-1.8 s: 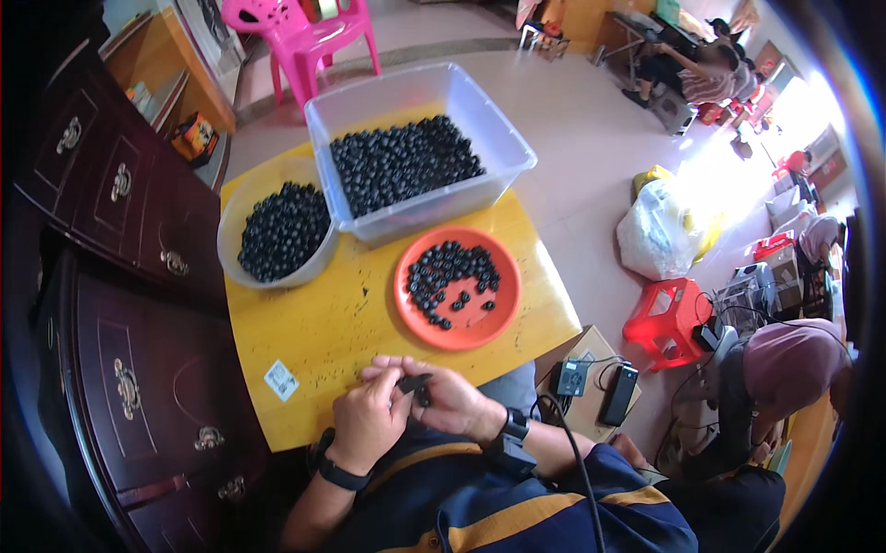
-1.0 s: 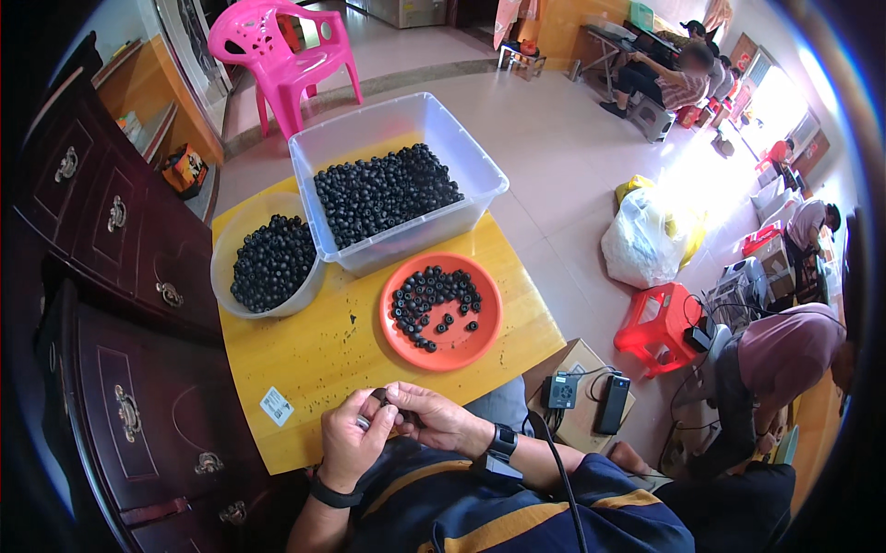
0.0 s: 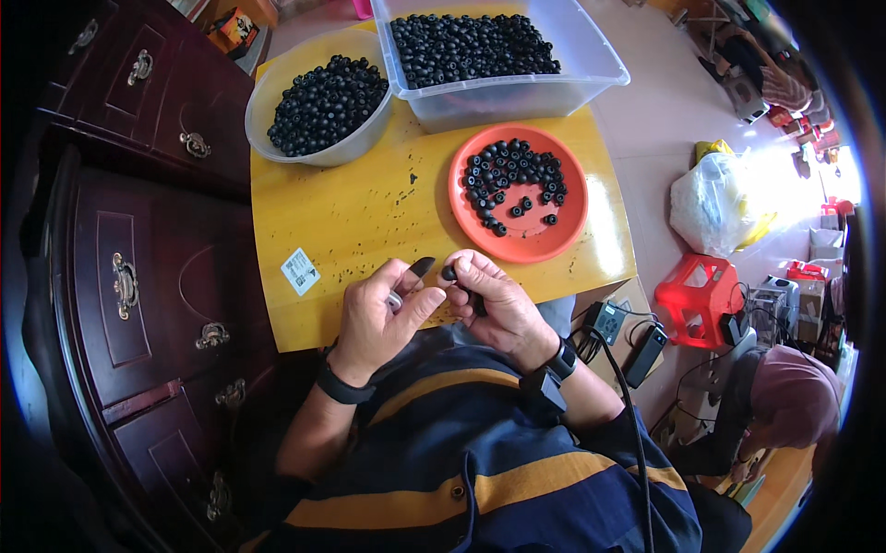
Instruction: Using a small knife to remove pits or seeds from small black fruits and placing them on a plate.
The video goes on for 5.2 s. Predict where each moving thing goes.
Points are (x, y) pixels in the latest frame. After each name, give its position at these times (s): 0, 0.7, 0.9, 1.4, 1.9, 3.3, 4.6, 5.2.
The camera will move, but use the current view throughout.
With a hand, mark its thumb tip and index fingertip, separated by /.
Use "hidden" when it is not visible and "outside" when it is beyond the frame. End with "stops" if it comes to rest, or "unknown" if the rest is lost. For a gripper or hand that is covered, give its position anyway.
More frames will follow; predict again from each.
small knife: (413, 275) (443, 278) (442, 276) (446, 285) (440, 282) (433, 284) (408, 268) (403, 272)
small black fruit: (448, 274) (445, 288) (444, 290) hidden hidden hidden (441, 291) (438, 290)
left hand: (438, 288)/(412, 291) (459, 295)/(427, 289) (461, 296)/(428, 289) (458, 297)/(427, 302) (440, 292)/(429, 285) (435, 292)/(435, 272) (442, 291)/(435, 287) (426, 284)/(427, 285)
right hand: (464, 258)/(455, 265) (455, 270)/(447, 274) (456, 273)/(445, 277) (452, 274)/(446, 275) (450, 272)/(444, 277) (449, 276)/(431, 275) (450, 269)/(443, 283) (447, 265)/(441, 281)

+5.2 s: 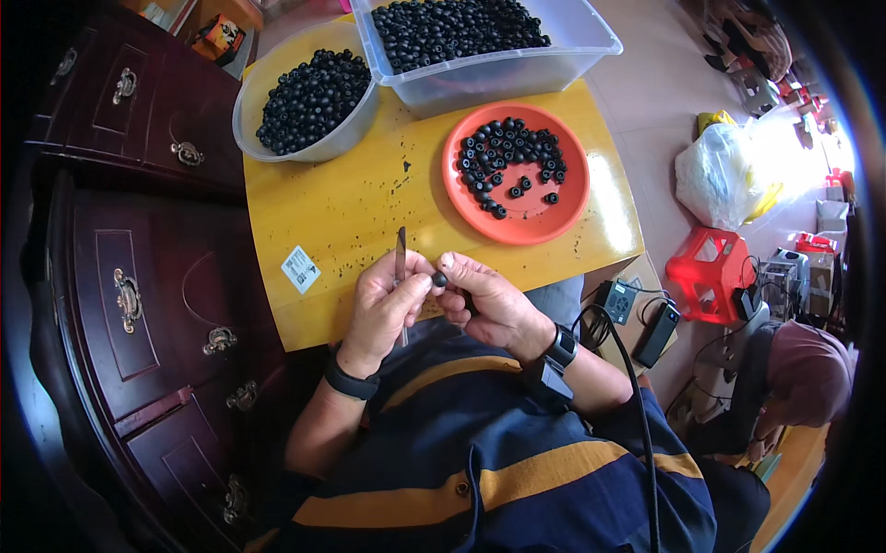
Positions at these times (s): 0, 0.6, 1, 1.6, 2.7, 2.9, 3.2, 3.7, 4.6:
small knife: (401, 263) (436, 269) (442, 268) (450, 274) (399, 264) (446, 289) (462, 299) (443, 275) (425, 275)
left hand: (425, 274)/(427, 275) (452, 289)/(425, 286) (452, 287)/(422, 284) (460, 285)/(433, 288) (415, 280)/(407, 262) (453, 304)/(443, 278) (453, 306)/(452, 289) (441, 284)/(435, 265) (433, 281)/(433, 262)
right hand: (446, 253)/(442, 270) (445, 259)/(440, 269) (446, 264)/(441, 267) (451, 259)/(453, 262) (446, 249)/(431, 257) (443, 247)/(421, 258) (452, 249)/(425, 256) (455, 247)/(435, 245) (441, 261)/(431, 272)

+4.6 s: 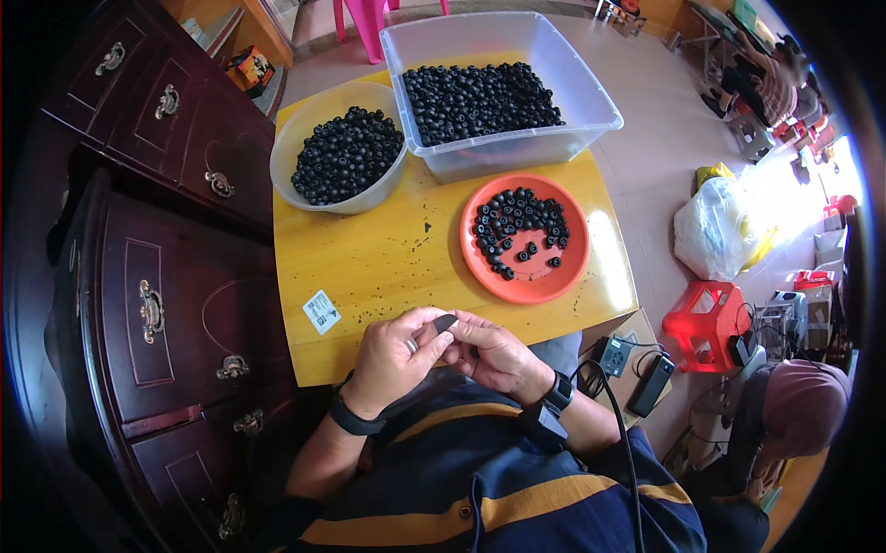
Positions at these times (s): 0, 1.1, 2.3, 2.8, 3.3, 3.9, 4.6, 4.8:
small knife: (439, 326) (440, 311) (447, 316) (448, 318) (454, 320) (452, 323) (416, 294) (413, 301)
few small black fruits: (473, 351) (485, 342) (480, 346) (481, 348) (482, 342) (479, 348) (459, 322) (461, 316)
left hand: (446, 332)/(446, 315) (456, 326)/(428, 323) (459, 333)/(428, 327) (462, 332)/(427, 329) (468, 331)/(431, 329) (454, 331)/(447, 313) (426, 309)/(410, 313) (423, 315)/(411, 321)
right hand: (453, 315)/(443, 324) (468, 307)/(457, 303) (461, 316)/(452, 317) (461, 315)/(455, 320) (465, 311)/(460, 314) (463, 311)/(449, 313) (469, 307)/(454, 306) (471, 303)/(455, 309)

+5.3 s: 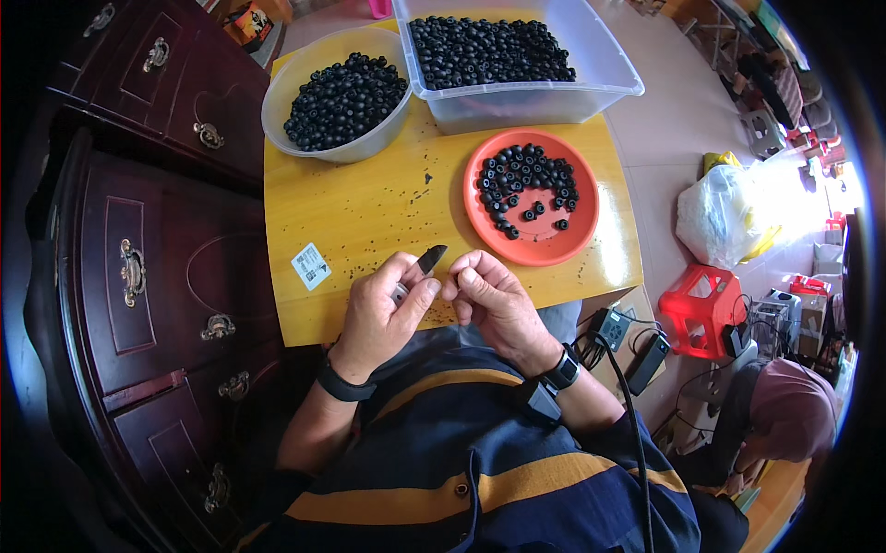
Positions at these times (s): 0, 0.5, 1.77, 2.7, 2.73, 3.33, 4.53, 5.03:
small knife: (425, 264) (435, 268) (451, 271) (455, 277) (458, 282) (436, 265) (322, 157) (363, 270)
left hand: (434, 280)/(417, 285) (442, 285)/(425, 288) (473, 297)/(432, 287) (472, 295)/(432, 295) (472, 295)/(432, 297) (455, 287)/(436, 288) (354, 168)/(344, 154) (387, 280)/(386, 278)
right hand: (470, 262)/(446, 269) (487, 258)/(462, 262) (468, 268)/(461, 275) (468, 271)/(463, 274) (468, 272)/(463, 274) (469, 272)/(463, 279) (444, 311)/(397, 319) (423, 535)/(398, 522)

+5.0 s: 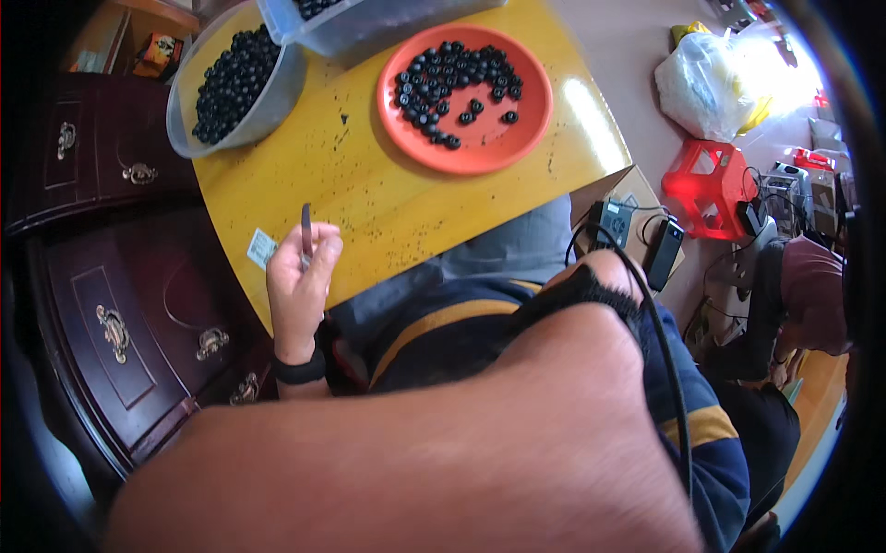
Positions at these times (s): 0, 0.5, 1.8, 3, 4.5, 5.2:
small knife: (306, 235) (316, 227) (352, 230) (407, 213) (397, 202) (450, 170)
handful of small black fruits: hidden hidden hidden hidden (490, 120) (463, 172)
left hand: (333, 236)/(334, 234) (343, 236)/(342, 232) (376, 238)/(367, 239) (424, 232)/(416, 229) (419, 217)/(408, 217) (450, 187)/(443, 160)
right hand: outside/(267, 548) (214, 524)/(228, 493) (426, 168)/(415, 119) (419, 154)/(438, 144) (493, 62)/(469, 75) (456, 119)/(420, 125)

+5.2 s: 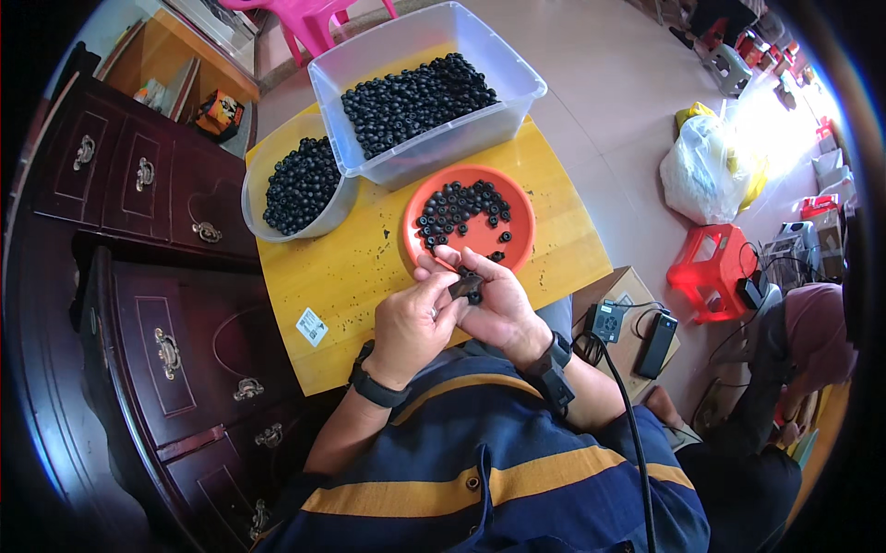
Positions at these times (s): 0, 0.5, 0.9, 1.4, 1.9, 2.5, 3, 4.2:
small knife: (461, 288) (453, 285) (414, 283) (419, 283) (412, 295) (408, 282) (436, 280) (443, 286)
handful of small black fruits: (471, 289) (472, 292) (470, 300) (462, 303) (455, 300) (466, 297) (465, 307) (465, 307)
left hand: (460, 300)/(457, 280) (455, 299)/(450, 284) (446, 288)/(447, 272) (438, 282)/(439, 265) (436, 282)/(431, 270) (438, 289)/(417, 288) (464, 296)/(427, 298) (458, 297)/(427, 300)
right hand: (469, 248)/(442, 252) (466, 250)/(443, 251) (463, 263)/(446, 272) (453, 267)/(434, 277) (451, 260)/(432, 279) (460, 258)/(447, 281) (456, 271)/(435, 287) (454, 268)/(438, 285)

